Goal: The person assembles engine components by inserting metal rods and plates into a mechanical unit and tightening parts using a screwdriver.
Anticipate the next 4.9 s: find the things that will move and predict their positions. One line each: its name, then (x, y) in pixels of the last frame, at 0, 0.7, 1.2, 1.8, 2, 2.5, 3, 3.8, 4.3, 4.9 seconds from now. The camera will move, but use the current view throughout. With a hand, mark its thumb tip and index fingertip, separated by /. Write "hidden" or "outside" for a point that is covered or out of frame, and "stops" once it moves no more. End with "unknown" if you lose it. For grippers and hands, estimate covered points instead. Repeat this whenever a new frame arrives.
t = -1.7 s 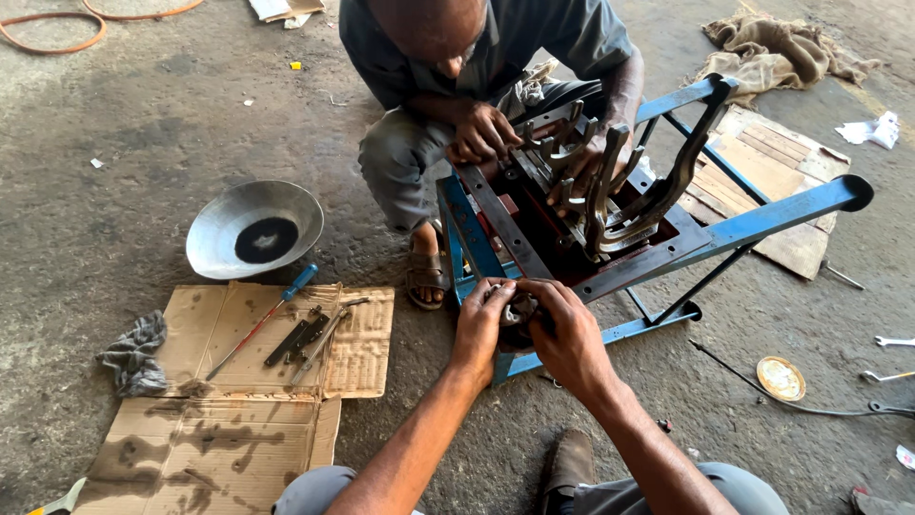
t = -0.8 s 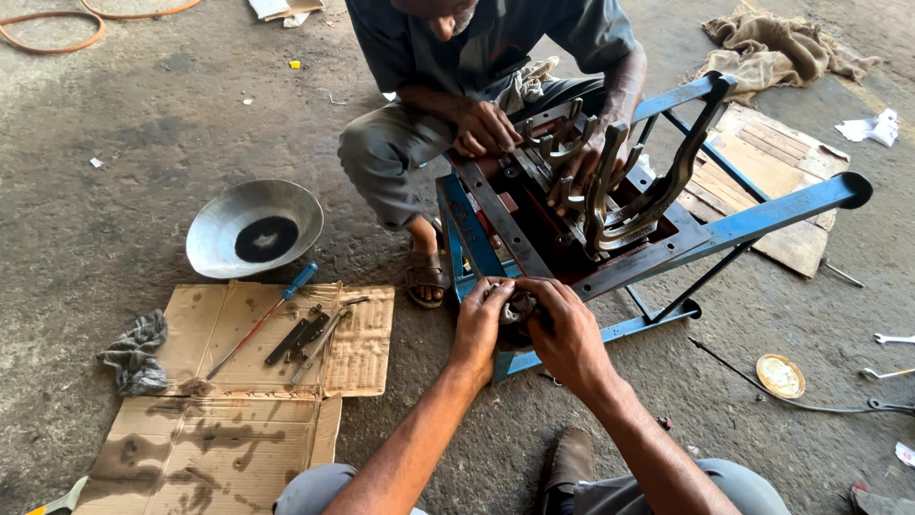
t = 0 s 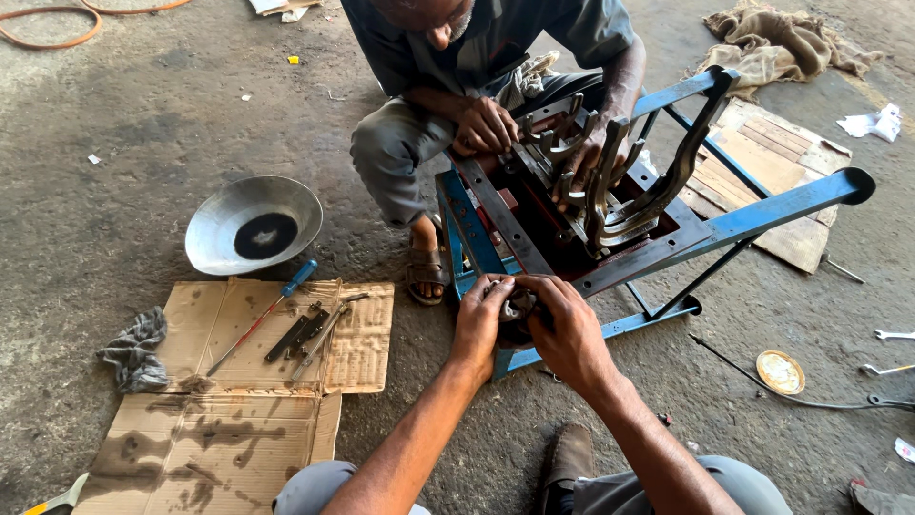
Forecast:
small greasy rag: (518, 306) (517, 305) (517, 306) (516, 307) (516, 308) (518, 308) (517, 308) (519, 308) (528, 293) (511, 335)
left hand: (505, 281)/(514, 285) (505, 281)/(514, 285) (506, 283)/(515, 285) (505, 282)/(514, 285) (505, 282)/(514, 285) (506, 283)/(514, 285) (506, 281)/(515, 284) (507, 282)/(515, 287) (508, 265)/(537, 259) (465, 243)/(489, 232)
right hand: (538, 312)/(520, 279) (537, 312)/(519, 278) (537, 312)/(519, 279) (535, 313)/(519, 280) (534, 313)/(520, 280) (533, 312)/(519, 280) (532, 310)/(519, 280) (536, 312)/(520, 279) (529, 299)/(526, 267) (511, 328)/(498, 312)

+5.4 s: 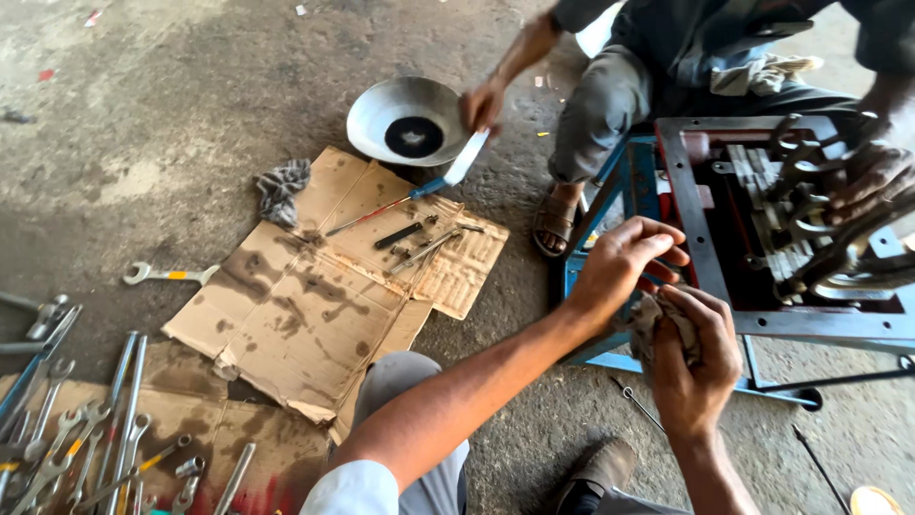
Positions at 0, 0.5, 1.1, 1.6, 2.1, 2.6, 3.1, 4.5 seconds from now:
small greasy rag: (663, 329) (612, 302) (537, 335) (531, 329) (536, 344) (530, 326) (547, 282) (656, 358)
flat dark metal plate: (399, 236) (399, 236) (399, 236) (399, 236) (403, 231) (396, 228) (446, 192) (650, 258)
left hand: (663, 239)/(677, 240) (603, 272)/(616, 257) (394, 275)/(392, 261) (417, 269)/(419, 269) (398, 247)/(386, 235) (394, 239)/(386, 237) (437, 183)/(458, 215) (644, 259)/(662, 275)
right hand: (668, 317)/(673, 290) (621, 295)/(620, 268) (527, 327)/(523, 304) (518, 323)/(517, 305) (524, 339)/(525, 325) (515, 324)/(512, 310) (542, 259)/(538, 245) (700, 308)/(683, 331)

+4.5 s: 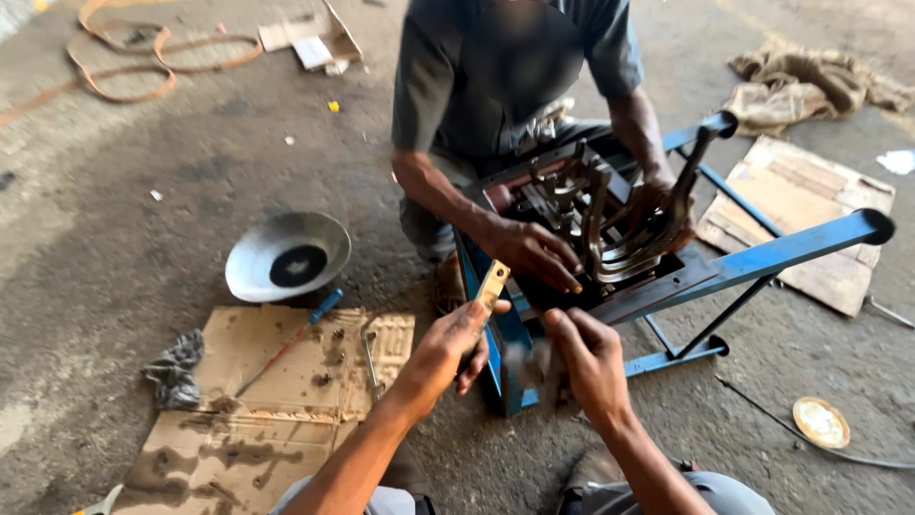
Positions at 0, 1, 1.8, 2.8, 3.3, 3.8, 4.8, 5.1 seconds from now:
small greasy rag: (540, 369) (523, 360) hidden (450, 404) (425, 395) (439, 405) (448, 421) (448, 423)
flat dark metal plate: (486, 298) (529, 183) hidden hidden hidden hidden hidden hidden
small metal bolt: (323, 379) hidden hidden hidden (333, 372) (347, 349) (341, 344) (338, 367)
left hand: (476, 302)/(507, 304) (539, 189)/(535, 170) (550, 187)/(540, 159) (339, 369)/(340, 358) (343, 369)/(338, 364) (343, 341)/(346, 343) (337, 341)/(340, 336) (334, 363)/(339, 354)
right hand: (551, 315)/(551, 337) (511, 338)/(510, 340) (501, 359)/(502, 361) (426, 378)/(431, 375) (408, 370)/(417, 361) (426, 379)/(431, 379) (434, 395)/(438, 398) (437, 396)/(439, 399)

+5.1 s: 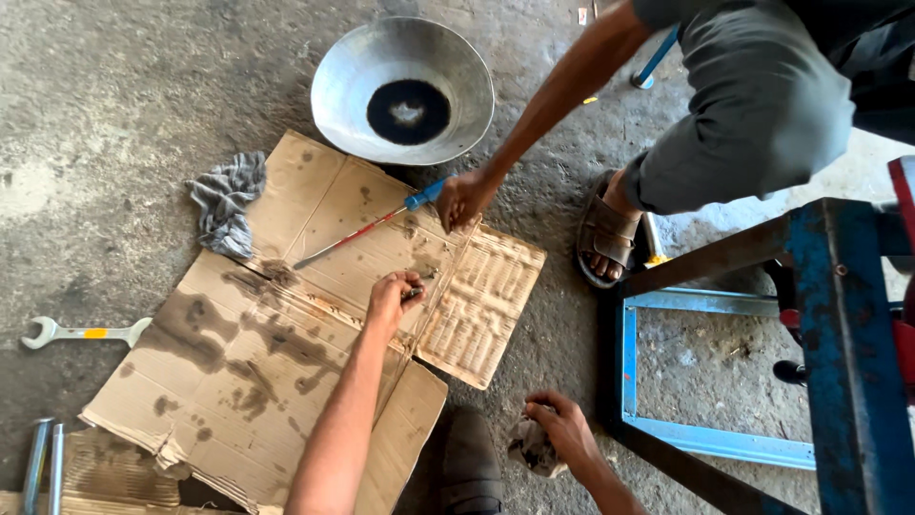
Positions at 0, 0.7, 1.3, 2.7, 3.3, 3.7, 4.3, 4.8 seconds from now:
small greasy rag: (535, 445) (529, 468) outside outside outside outside outside outside
small metal bolt: (410, 292) (470, 320) outside outside hidden hidden hidden hidden
left hand: (408, 286)/(416, 277) (471, 305)/(482, 295) outside outside outside outside outside outside
right hand: (531, 407)/(528, 403) (535, 442)/(522, 429) outside outside outside outside outside outside

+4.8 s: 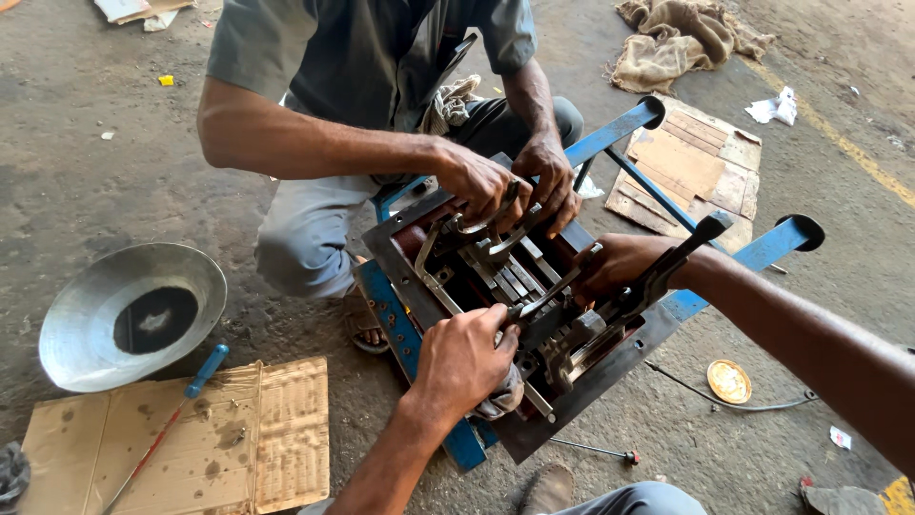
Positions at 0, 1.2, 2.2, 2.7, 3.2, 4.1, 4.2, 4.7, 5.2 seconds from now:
small greasy rag: (502, 392) (505, 398) (506, 396) (507, 399) (503, 399) (500, 409) (503, 409) (497, 417) (497, 414)
left hand: (514, 329)/(499, 332) (511, 349)/(496, 347) (512, 347)/(500, 343) (518, 353)/(500, 348) (510, 355)/(501, 345) (514, 351)/(506, 343) (518, 344)/(504, 343) (526, 352)/(501, 355) (523, 350)/(500, 351)
right hand: (579, 300)/(582, 302) (580, 301)/(562, 300) (592, 311)/(568, 298) (591, 304)/(568, 294) (593, 312)/(568, 296) (591, 316)/(579, 307) (586, 319)/(575, 303) (589, 324)/(566, 302) (578, 316)/(572, 305)

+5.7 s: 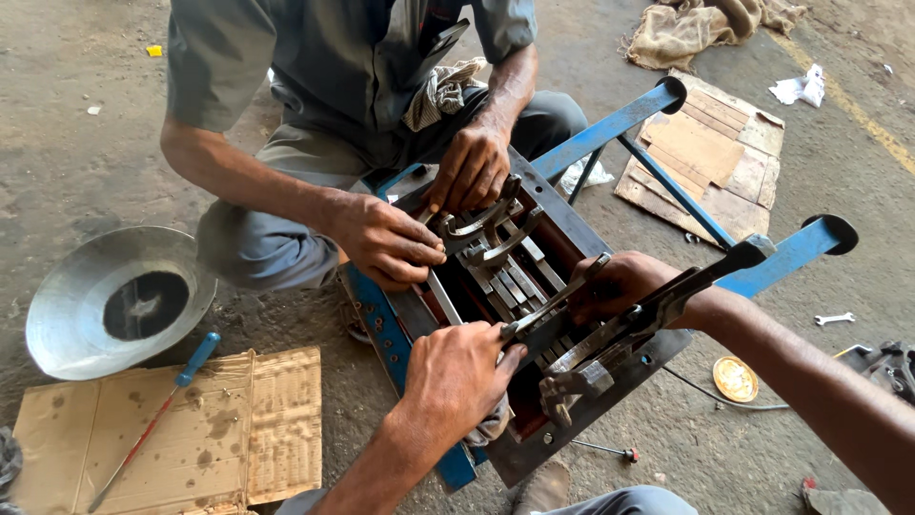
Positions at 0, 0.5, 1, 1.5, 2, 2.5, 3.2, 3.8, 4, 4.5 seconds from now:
small greasy rag: (490, 422) (491, 425) (491, 442) (494, 443) (506, 444) (510, 444) stops
left hand: (518, 356)/(495, 360) (520, 359)/(496, 364) (541, 380)/(524, 367) (540, 380)/(521, 372) (558, 391)/(559, 334) (557, 389)/(569, 329) (557, 394)/(571, 337) (569, 391)/(573, 335) stops

